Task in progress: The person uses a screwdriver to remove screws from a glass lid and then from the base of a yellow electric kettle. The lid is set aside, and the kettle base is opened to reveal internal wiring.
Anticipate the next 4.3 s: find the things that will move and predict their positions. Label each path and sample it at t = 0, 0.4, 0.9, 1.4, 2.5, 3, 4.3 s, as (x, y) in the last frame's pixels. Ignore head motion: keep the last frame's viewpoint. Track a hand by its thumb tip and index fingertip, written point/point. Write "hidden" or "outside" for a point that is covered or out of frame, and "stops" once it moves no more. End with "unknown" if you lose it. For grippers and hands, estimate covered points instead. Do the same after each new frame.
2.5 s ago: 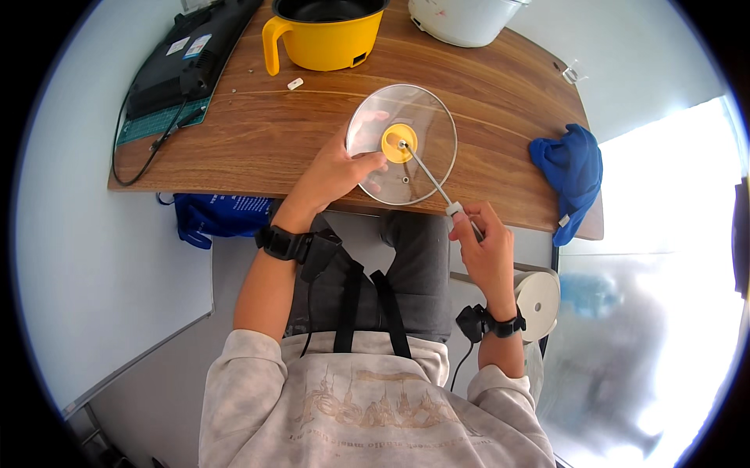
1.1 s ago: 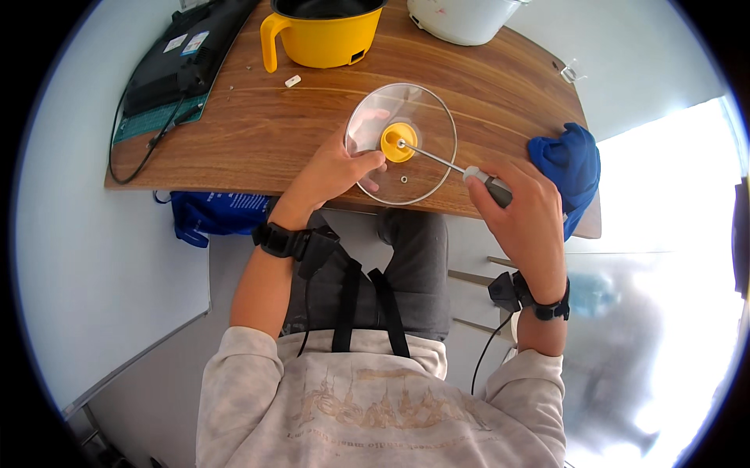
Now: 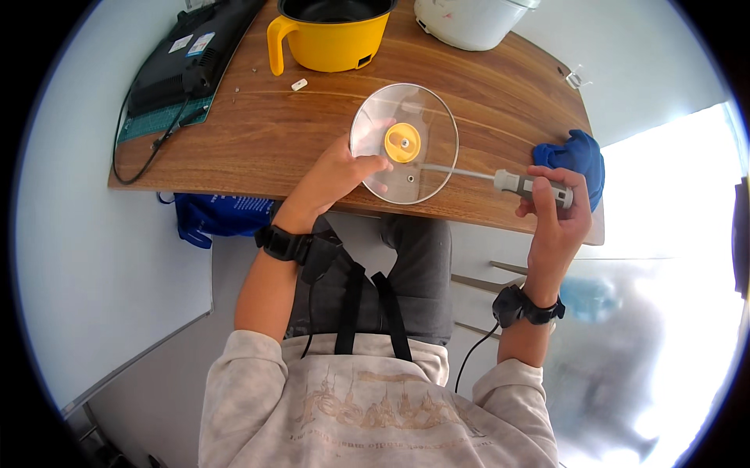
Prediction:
gray-handled screwdriver: (498, 179) (470, 180) (473, 171) (474, 175) (445, 181) (455, 175) (455, 166)
right hand: (534, 178)/(541, 174) (500, 191)/(512, 183) (498, 187)/(512, 178) (495, 195)/(511, 187) (446, 220)/(462, 203) (464, 188)/(485, 158) (467, 170)/(490, 165)

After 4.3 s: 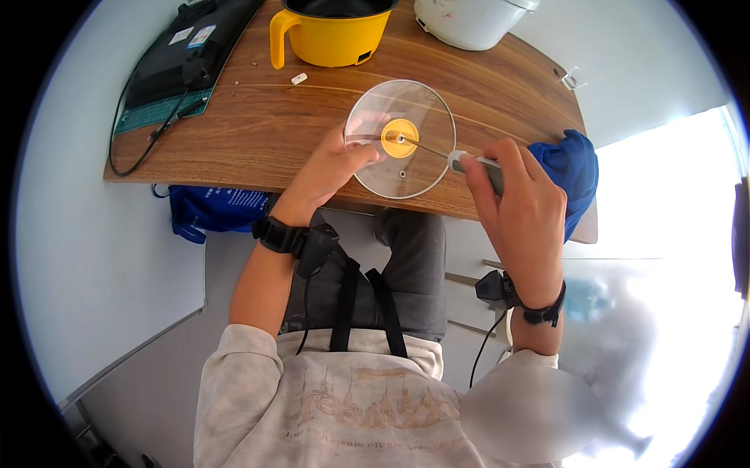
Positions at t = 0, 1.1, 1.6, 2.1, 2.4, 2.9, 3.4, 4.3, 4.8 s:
gray-handled screwdriver: (454, 159) (454, 147) (449, 150) (438, 154) (442, 156) (442, 154) (449, 154) (448, 161) (482, 178)
right hand: (465, 164)/(488, 159) (468, 152)/(486, 134) (459, 141)/(481, 128) (444, 165)/(452, 147) (454, 167)/(463, 150) (450, 166)/(474, 146) (461, 170)/(479, 143) (458, 180)/(462, 159) (499, 202)/(500, 187)

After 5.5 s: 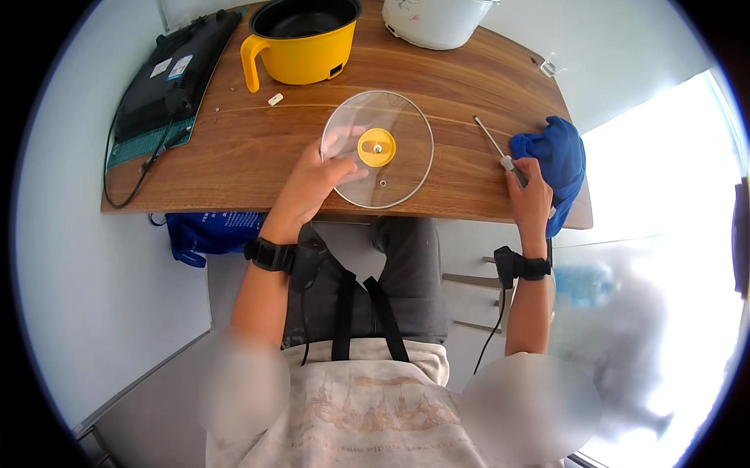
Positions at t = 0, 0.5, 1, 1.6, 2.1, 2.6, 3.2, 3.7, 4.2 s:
small metal screw: (377, 149) (376, 150) (378, 150) (378, 152) (381, 152) hidden hidden hidden (445, 113)
right hand: (512, 172)/(519, 164) (467, 162)/(471, 145) (382, 157)/(388, 147) (385, 154)/(389, 148) (390, 154)/(389, 148) (405, 143)/(404, 137) (453, 115)/(453, 115) (442, 134)/(431, 125) (408, 176)/(379, 133)

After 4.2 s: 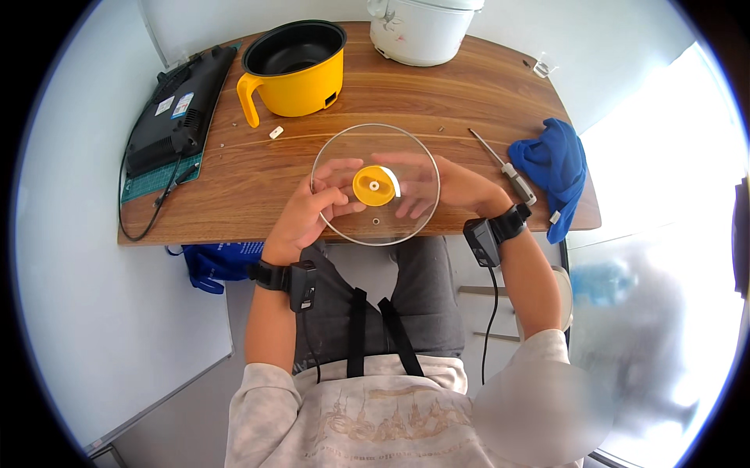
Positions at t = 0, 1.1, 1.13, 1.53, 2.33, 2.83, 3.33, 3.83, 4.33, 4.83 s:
round glass lid: (375, 184) (376, 183) (377, 183) (376, 182) (390, 146) (394, 99) stops
yellow lid knob: (374, 185) (477, 114) (479, 113) (477, 118) stops
left hand: (343, 198)/(360, 161) (345, 198)/(359, 160) (345, 197)/(359, 160) (345, 197)/(357, 160) (343, 182)/(349, 155) (333, 170)/(347, 168) unknown
right hand: (405, 198)/(374, 158) (484, 121)/(485, 119) (485, 120)/(486, 119) (482, 124)/(482, 122) (446, 146)/(448, 145) (427, 117)/(416, 98) (410, 119)/(403, 111) (405, 128)/(401, 124) (408, 128)/(402, 125) (462, 133)/(464, 130)

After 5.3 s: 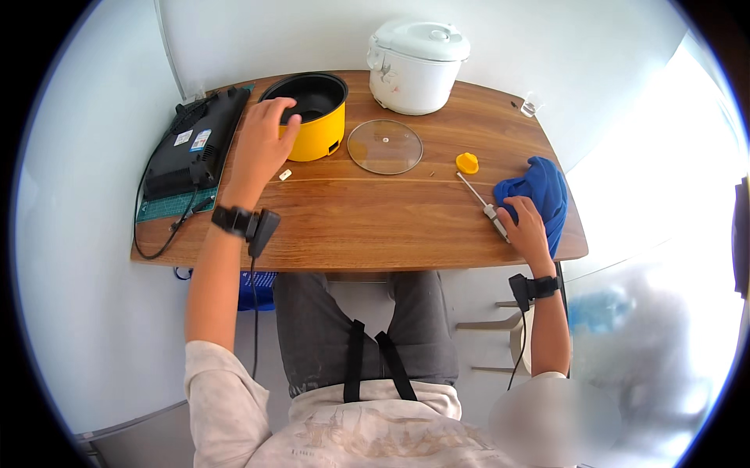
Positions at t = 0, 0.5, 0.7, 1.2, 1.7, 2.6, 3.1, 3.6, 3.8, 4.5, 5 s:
gray-handled screwdriver: (487, 208) (488, 208) (488, 210) (496, 204) (472, 204) (427, 174) (428, 172) (425, 169) (426, 170) (460, 191) (449, 198)
yellow electric kettle pot: (307, 117) (301, 116) (293, 93) (288, 179) (370, 220) (358, 211) (366, 214) (370, 213) (372, 211) (377, 213) (381, 213)
left hand: (299, 119)/(292, 107) (296, 128)/(294, 116) (278, 119)/(267, 110) (224, 213)/(233, 190) (292, 228)/(316, 221) (308, 228)/(307, 203) (310, 231)/(310, 209) (364, 212)/(362, 173) (377, 220)/(377, 179) (383, 222)/(380, 187) (390, 220)/(381, 197)
right hand: (499, 212)/(506, 203) (488, 221)/(498, 213) (488, 224)/(497, 214) (494, 216)/(504, 210) (460, 214)/(457, 212) (412, 197)/(429, 186) (415, 199)/(428, 187) (420, 202)/(435, 191) (423, 201)/(437, 189) (478, 218)/(488, 200) (473, 205)/(479, 198)

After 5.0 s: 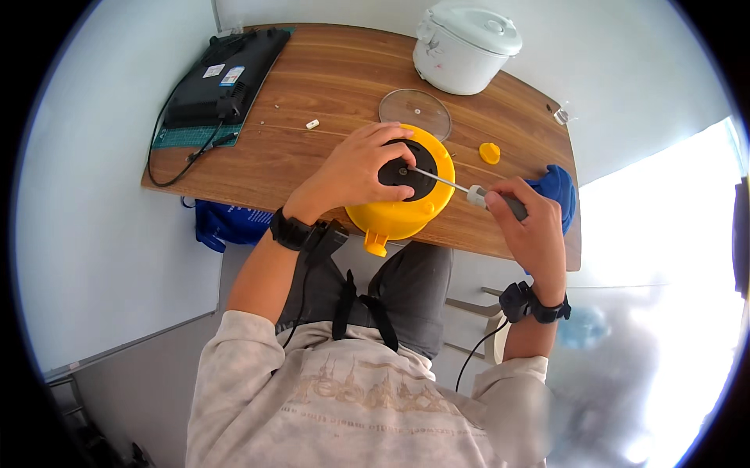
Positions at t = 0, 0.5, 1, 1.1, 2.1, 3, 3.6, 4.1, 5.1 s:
gray-handled screwdriver: (471, 193) (470, 186) (452, 156) (451, 153) (444, 144) (446, 149) stops
right hand: (489, 200)/(495, 195) (488, 185)/(493, 182) (461, 135)/(467, 133) (458, 128)/(466, 130) (448, 115)/(456, 117) (451, 123)/(465, 124) (459, 120)/(470, 120) (455, 124)/(470, 125) (457, 120)/(465, 124)

